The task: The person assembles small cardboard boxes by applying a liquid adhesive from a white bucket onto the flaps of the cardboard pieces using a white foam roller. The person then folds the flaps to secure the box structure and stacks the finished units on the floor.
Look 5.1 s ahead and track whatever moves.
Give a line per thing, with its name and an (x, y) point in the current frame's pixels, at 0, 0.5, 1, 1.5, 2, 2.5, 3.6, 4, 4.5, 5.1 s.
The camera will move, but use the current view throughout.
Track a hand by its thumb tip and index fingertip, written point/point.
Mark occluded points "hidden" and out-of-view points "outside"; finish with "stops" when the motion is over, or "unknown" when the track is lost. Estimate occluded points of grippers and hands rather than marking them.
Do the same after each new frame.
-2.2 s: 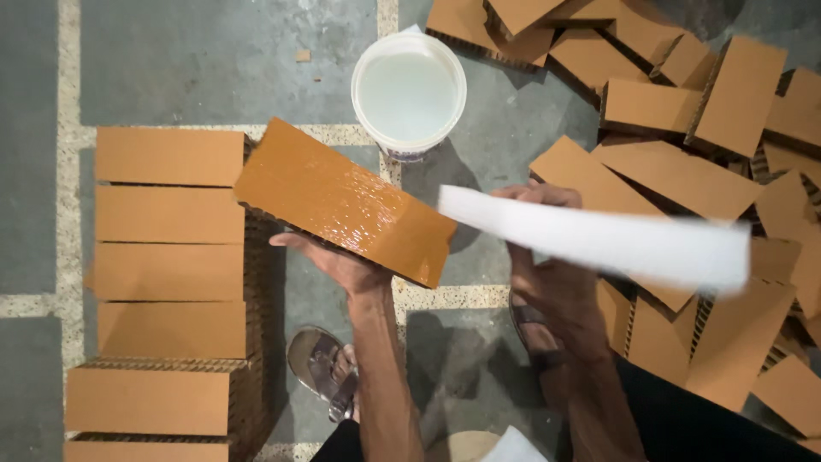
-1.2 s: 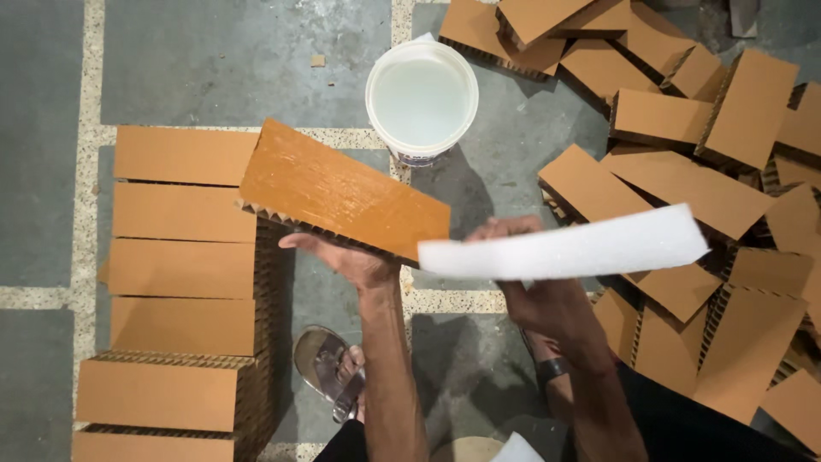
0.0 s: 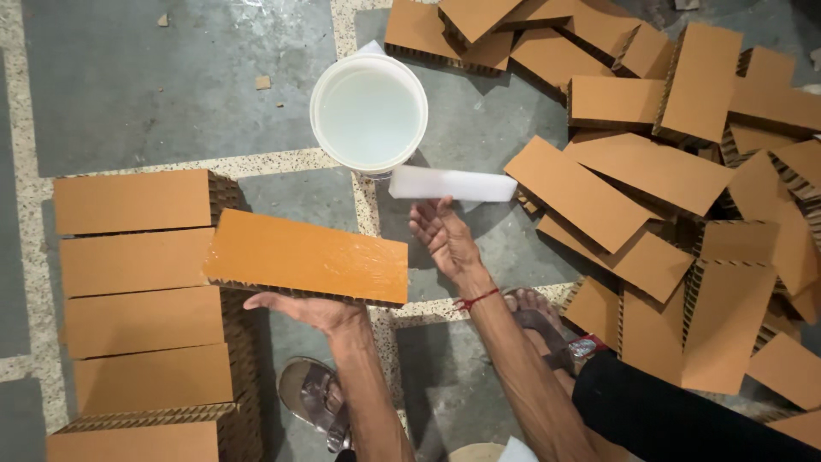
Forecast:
white foam roller: (453, 185) (453, 185) (441, 194) (448, 210) (438, 183) stops
brown honeycomb cardboard piece: (308, 258) (310, 261) (306, 265) (308, 261) (314, 261) (299, 269) (378, 253) (382, 254) (383, 255) (389, 256)
brown honeycomb cardboard piece: (576, 196) (576, 196) (576, 196) (576, 196) (576, 196) (585, 188) (399, 246) (401, 247) (404, 249) (410, 249)
left hand: (257, 311)/(271, 249) (255, 313)/(275, 249) (246, 312)/(269, 245) (249, 312)/(271, 244) (266, 311)/(274, 254) (266, 330)/(264, 274) (340, 250)/(391, 228) (348, 252)/(389, 233) (351, 250)/(395, 236) (356, 248)/(400, 233)
right hand: (447, 204)/(428, 202) (437, 200)/(444, 193) (453, 216)/(433, 206) (453, 235)/(449, 226) (433, 233)/(470, 176) (542, 196)/(602, 168) (415, 262)/(413, 212) (416, 255)/(413, 212) stops

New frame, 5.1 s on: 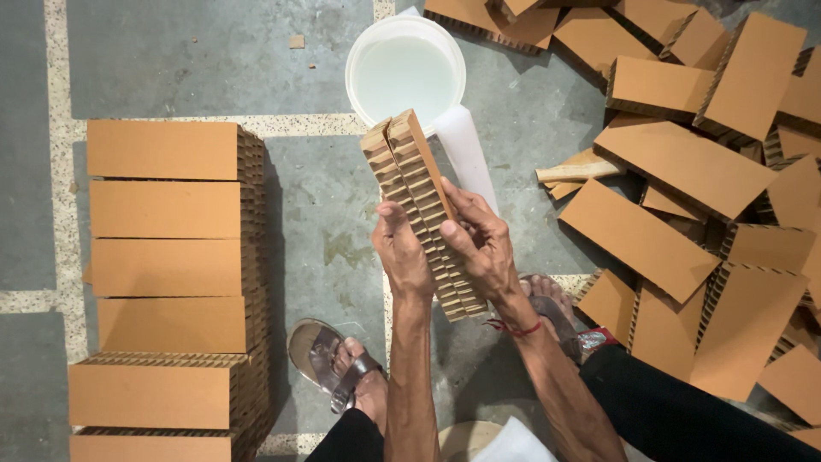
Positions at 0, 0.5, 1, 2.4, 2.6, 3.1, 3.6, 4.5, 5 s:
brown honeycomb cardboard piece: (412, 222) (412, 223) (412, 221) (410, 210) (411, 211) (410, 210) (409, 210) (443, 207) (451, 212)
brown honeycomb cardboard piece: (436, 213) (436, 212) (437, 212) (440, 204) (442, 206) (441, 206) (440, 205) (470, 209) (477, 214)
left hand: (381, 209)/(425, 201) (385, 209)/(424, 194) (385, 208)/(428, 198) (445, 195)/(387, 166) (447, 195)/(389, 166) (445, 195)/(390, 166) (444, 197)/(389, 168) (482, 223)/(422, 179) (490, 228)/(432, 185)
right hand: (443, 226)/(445, 183) (445, 227)/(446, 184) (446, 224)/(445, 185) (451, 239)/(461, 193) (451, 239)/(462, 193) (453, 237)/(462, 194) (451, 241)/(460, 194) (473, 205)/(463, 163) (473, 205)/(466, 172)

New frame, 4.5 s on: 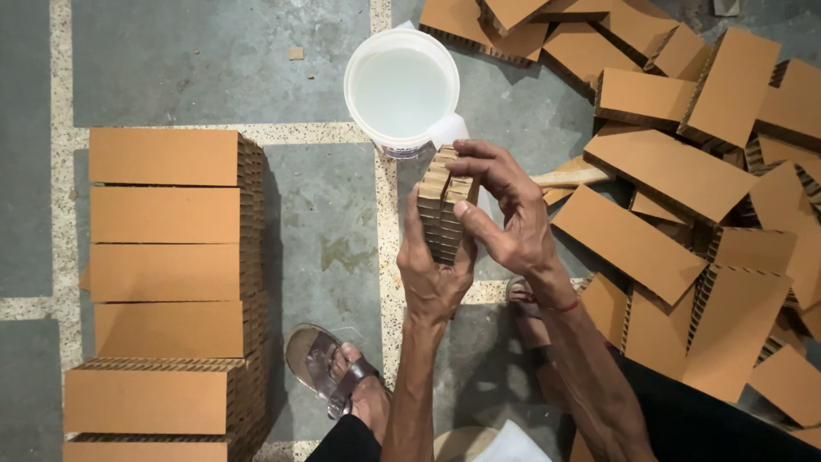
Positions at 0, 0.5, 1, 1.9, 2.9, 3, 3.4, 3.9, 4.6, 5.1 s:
brown honeycomb cardboard piece: (434, 212) (441, 216) (441, 218) (459, 235) (458, 233) (457, 233) (459, 232) (455, 232) stops
brown honeycomb cardboard piece: (458, 212) (466, 216) (465, 218) (487, 244) (487, 242) (486, 242) (488, 241) (485, 241) stops
left hand: (470, 228)/(413, 185) (478, 232)/(423, 190) (476, 240)/(420, 193) (488, 248)/(441, 194) (484, 247)/(438, 191) stops
right hand: (462, 209)/(453, 170) (462, 209)/(456, 178) (460, 215)/(462, 165) (502, 220)/(480, 176) (504, 220)/(483, 194) (504, 220)/(483, 194) (504, 217)/(483, 198) (500, 219)/(481, 196) (492, 216)/(480, 186) (495, 217)/(480, 190)

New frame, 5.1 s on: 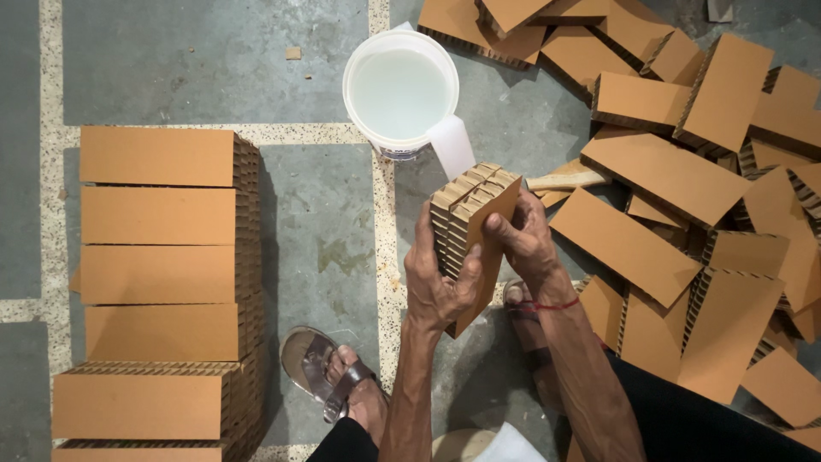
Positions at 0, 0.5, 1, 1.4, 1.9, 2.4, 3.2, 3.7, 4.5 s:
brown honeycomb cardboard piece: (449, 234) (449, 235) (447, 235) (398, 218) (366, 207) (367, 201) (364, 193) (341, 190) (311, 218)
brown honeycomb cardboard piece: (478, 243) (478, 244) (475, 244) (411, 198) (370, 177) (373, 172) (369, 170) (361, 156) (319, 191)
left hand: (477, 245)/(431, 195) (476, 247)/(428, 197) (472, 244)/(428, 195) (354, 174)/(343, 153) (306, 136)/(292, 133) (311, 137)/(289, 136) (314, 143)/(294, 141) (373, 192)/(327, 140) (343, 191)/(300, 153)
right hand: (493, 218)/(478, 191) (492, 219)/(477, 193) (487, 218)/(473, 192) (520, 205)/(490, 166) (463, 212)/(430, 207) (449, 220)/(430, 202) (448, 223)/(431, 208) (471, 211)/(430, 206) (458, 227)/(432, 208)

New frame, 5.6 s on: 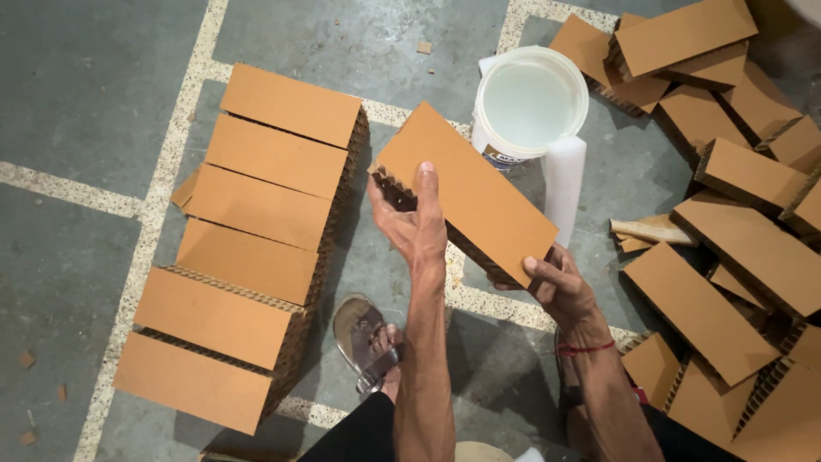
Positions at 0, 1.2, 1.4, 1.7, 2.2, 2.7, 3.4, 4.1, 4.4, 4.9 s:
white foam roller: (563, 193) (563, 193) (563, 193) (563, 193) (563, 193) (563, 193) (563, 193) (560, 227) (587, 237) (581, 89)
brown honeycomb cardboard piece: (458, 209) (285, 254) (237, 266) (229, 273) stops
brown honeycomb cardboard piece: (466, 194) (284, 243) (235, 257) (226, 265) stops
brown honeycomb cardboard piece: (700, 313) (700, 313) (700, 313) (700, 313) (700, 313) (700, 313) (693, 299) (452, 239) (435, 242) (445, 239)
left hand: (427, 168)/(394, 154) (420, 216)/(330, 200) (454, 234)/(380, 201) (451, 236)/(383, 207) (456, 235)/(392, 204) (461, 233)/(402, 200) (535, 252)/(525, 221) (396, 244)/(466, 224) (378, 248)/(434, 219) (386, 244)/(450, 217)
right hand: (528, 260)/(510, 232) (376, 273)/(377, 260) (309, 288)/(325, 268) (293, 295)/(314, 273) (296, 304)/(330, 277) (434, 309)/(445, 296) (638, 280)/(705, 237) (576, 270)/(555, 243) (601, 282)/(595, 231) (553, 119)/(566, 102)

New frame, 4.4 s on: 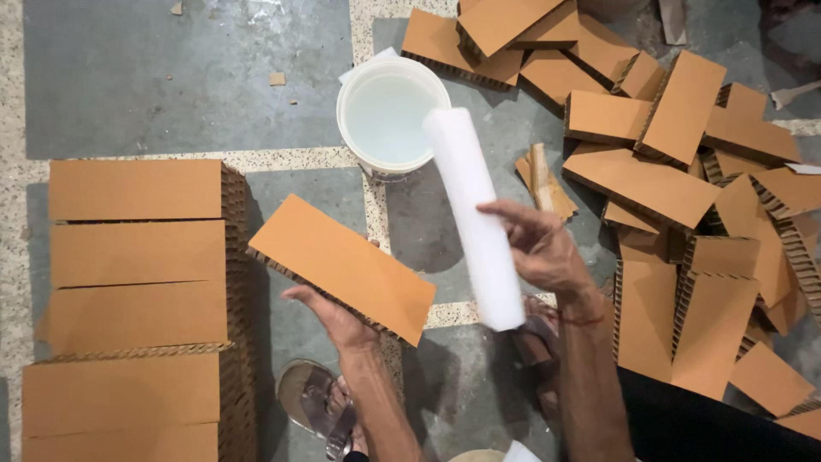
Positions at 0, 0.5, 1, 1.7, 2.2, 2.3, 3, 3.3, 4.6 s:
white foam roller: (477, 218) (425, 86) (418, 61) (438, 59) (463, 76) (478, 80) (546, 181) (544, 148) (556, 288)
brown honeycomb cardboard piece: (343, 269) (350, 264) (358, 262) (366, 259) (375, 252) (375, 252) hidden hidden hidden
left hand: (285, 297)/(336, 246) (291, 289)/(350, 238) (302, 283)/(345, 232) (310, 278)/(358, 237) (321, 267)/(364, 233) (322, 267)/(364, 232) unknown
right hand: (502, 255)/(481, 211) (408, 121)/(416, 102) (398, 113)/(407, 77) (433, 71)/(450, 41) (458, 105)/(467, 85) (466, 118)/(473, 101) (454, 193)/(469, 184) (452, 185)/(464, 174) (488, 317)/(478, 285)

